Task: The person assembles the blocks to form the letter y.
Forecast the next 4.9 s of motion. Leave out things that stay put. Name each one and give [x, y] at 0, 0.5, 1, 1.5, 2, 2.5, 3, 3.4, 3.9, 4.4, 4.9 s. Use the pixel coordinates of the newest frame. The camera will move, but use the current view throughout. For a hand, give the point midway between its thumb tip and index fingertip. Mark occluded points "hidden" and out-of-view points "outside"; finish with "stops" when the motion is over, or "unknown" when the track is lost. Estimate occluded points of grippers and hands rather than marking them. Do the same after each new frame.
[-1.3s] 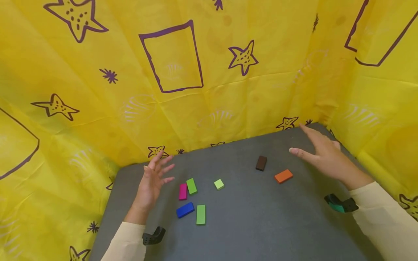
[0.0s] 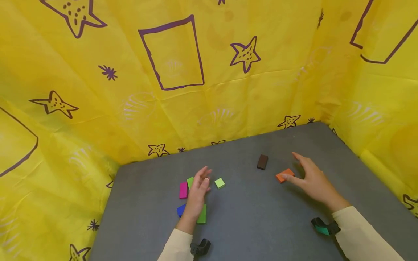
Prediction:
small light green square block: [219, 183] [219, 183] [220, 183] [221, 183] [222, 184] [225, 185] [227, 187] stops
orange block: [285, 175] [285, 175] [285, 173] [284, 173] [283, 173] [280, 173] [271, 174] [261, 173] [247, 172] [239, 173] [237, 175]
left hand: [205, 174] [218, 177] [220, 184] [220, 184] [221, 185] [224, 185] [228, 189] [228, 188] [231, 186] stops
right hand: [288, 164] [284, 172] [284, 175] [284, 176] [283, 175] [280, 174] [272, 176] [261, 174] [247, 174] [238, 174] [237, 176]

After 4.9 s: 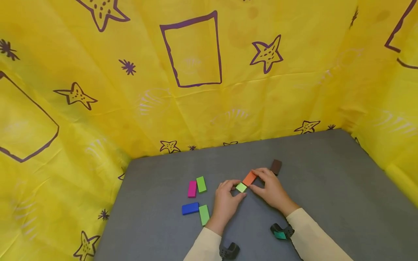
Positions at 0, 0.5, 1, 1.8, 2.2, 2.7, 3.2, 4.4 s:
left hand: [242, 189] [242, 189] [243, 189] [245, 189] [254, 199] [255, 203] [255, 202] [258, 208]
right hand: [249, 179] [250, 179] [250, 179] [253, 176] [270, 166] [276, 165] [276, 166] [269, 169]

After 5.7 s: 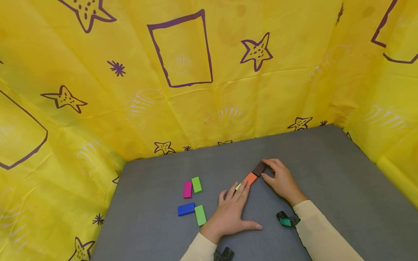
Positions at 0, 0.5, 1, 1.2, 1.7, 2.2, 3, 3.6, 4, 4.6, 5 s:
right hand: [261, 168] [261, 169] [261, 169] [261, 169] [260, 169] [260, 169] [246, 194] [241, 205] stops

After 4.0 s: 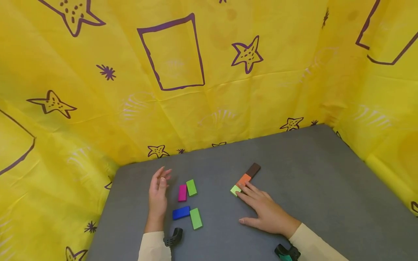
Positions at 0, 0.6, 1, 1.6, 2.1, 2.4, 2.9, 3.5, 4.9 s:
green rectangular block: [191, 188] [191, 188] [191, 188] [191, 187] [186, 183] [186, 181] [195, 178] [205, 176] [228, 177]
left hand: [160, 173] [172, 181] [184, 185] [188, 187] [184, 184] [183, 182] [193, 179] [204, 177] [225, 176]

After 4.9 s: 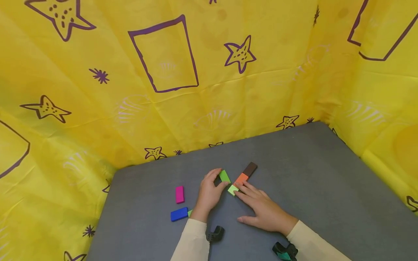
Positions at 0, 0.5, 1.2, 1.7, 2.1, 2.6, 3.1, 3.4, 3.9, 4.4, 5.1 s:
left hand: [222, 176] [222, 177] [223, 178] [223, 179] [223, 179] [212, 168] [184, 163] [169, 162] [156, 164] [148, 168] [156, 177]

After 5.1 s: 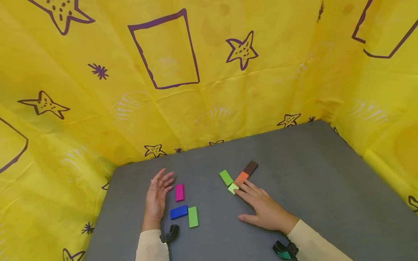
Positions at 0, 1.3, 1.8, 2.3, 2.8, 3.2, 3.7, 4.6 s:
magenta block: [180, 192] [180, 192] [179, 189] [174, 183] [175, 182] [176, 182] [180, 179] [196, 171]
left hand: [156, 175] [182, 188] [180, 189] [173, 183] [173, 183] [175, 182] [179, 179] [195, 172]

